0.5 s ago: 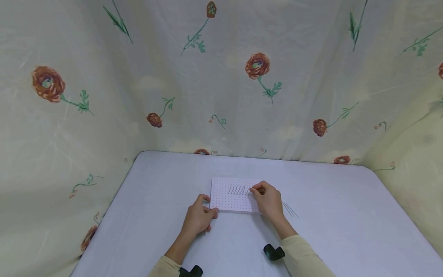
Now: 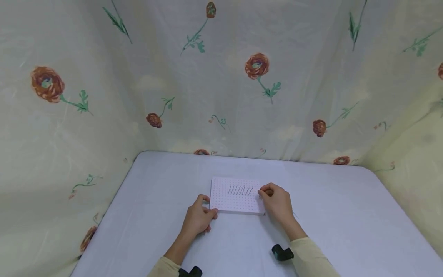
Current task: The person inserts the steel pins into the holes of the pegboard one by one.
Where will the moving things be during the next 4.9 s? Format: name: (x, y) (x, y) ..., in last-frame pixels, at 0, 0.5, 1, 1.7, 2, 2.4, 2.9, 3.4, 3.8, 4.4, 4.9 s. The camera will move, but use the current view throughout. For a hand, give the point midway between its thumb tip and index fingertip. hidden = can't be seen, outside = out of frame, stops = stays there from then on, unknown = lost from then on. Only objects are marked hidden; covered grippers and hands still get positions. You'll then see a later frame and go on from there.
steel pin: (291, 210) (291, 210) (291, 210) (291, 210) (292, 210) (298, 208) (300, 206) (297, 200) (295, 201) (293, 200) (279, 197)
right hand: (263, 188) (292, 201) (299, 211) (299, 215) (301, 214) (305, 213) (306, 204) (304, 200) (303, 197) (299, 190) (285, 187)

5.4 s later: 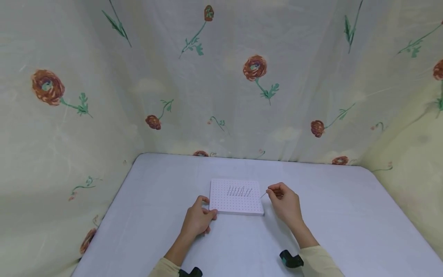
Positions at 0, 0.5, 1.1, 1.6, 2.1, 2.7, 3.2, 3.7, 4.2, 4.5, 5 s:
steel pin: (264, 195) (257, 194) (254, 193) stops
right hand: (271, 186) (263, 185) (260, 186) (256, 186) (259, 189) (289, 194) (295, 207) (296, 212) stops

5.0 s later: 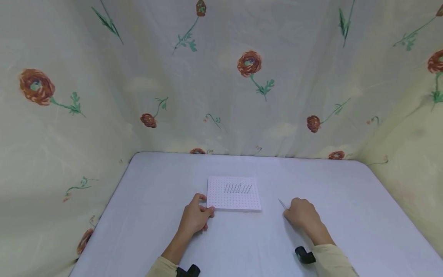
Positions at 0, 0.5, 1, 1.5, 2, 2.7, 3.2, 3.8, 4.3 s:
steel pin: (282, 203) (285, 204) (288, 197) (285, 197) (285, 202) (280, 200) (268, 195) (256, 192) (252, 191)
right hand: (292, 210) (293, 209) (294, 198) (294, 194) (291, 194) (284, 189) (273, 185) (263, 183) (259, 183)

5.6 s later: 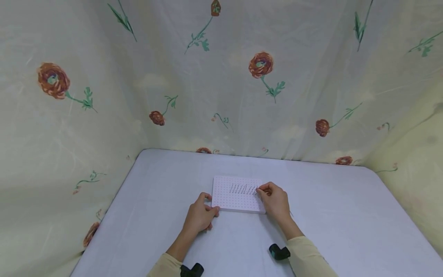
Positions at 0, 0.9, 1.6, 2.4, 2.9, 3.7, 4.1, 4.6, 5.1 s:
steel pin: (287, 207) (287, 207) (287, 207) (287, 206) (287, 205) (286, 202) (282, 198) (286, 203) (286, 203)
right hand: (261, 187) (290, 199) (295, 212) (295, 211) (293, 213) (291, 204) (291, 198) (292, 197) (291, 192)

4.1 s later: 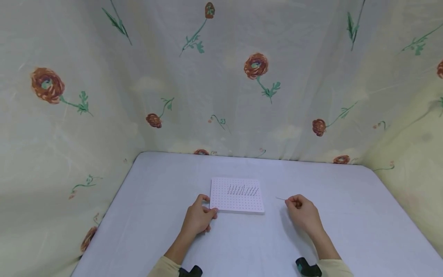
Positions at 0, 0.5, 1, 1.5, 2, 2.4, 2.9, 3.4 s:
steel pin: (280, 199) (284, 203) (284, 203) (276, 200) (265, 198) (261, 195) (259, 193) hidden
right hand: (289, 198) (290, 197) (289, 192) (281, 191) (271, 189) (268, 188) (264, 187) unknown

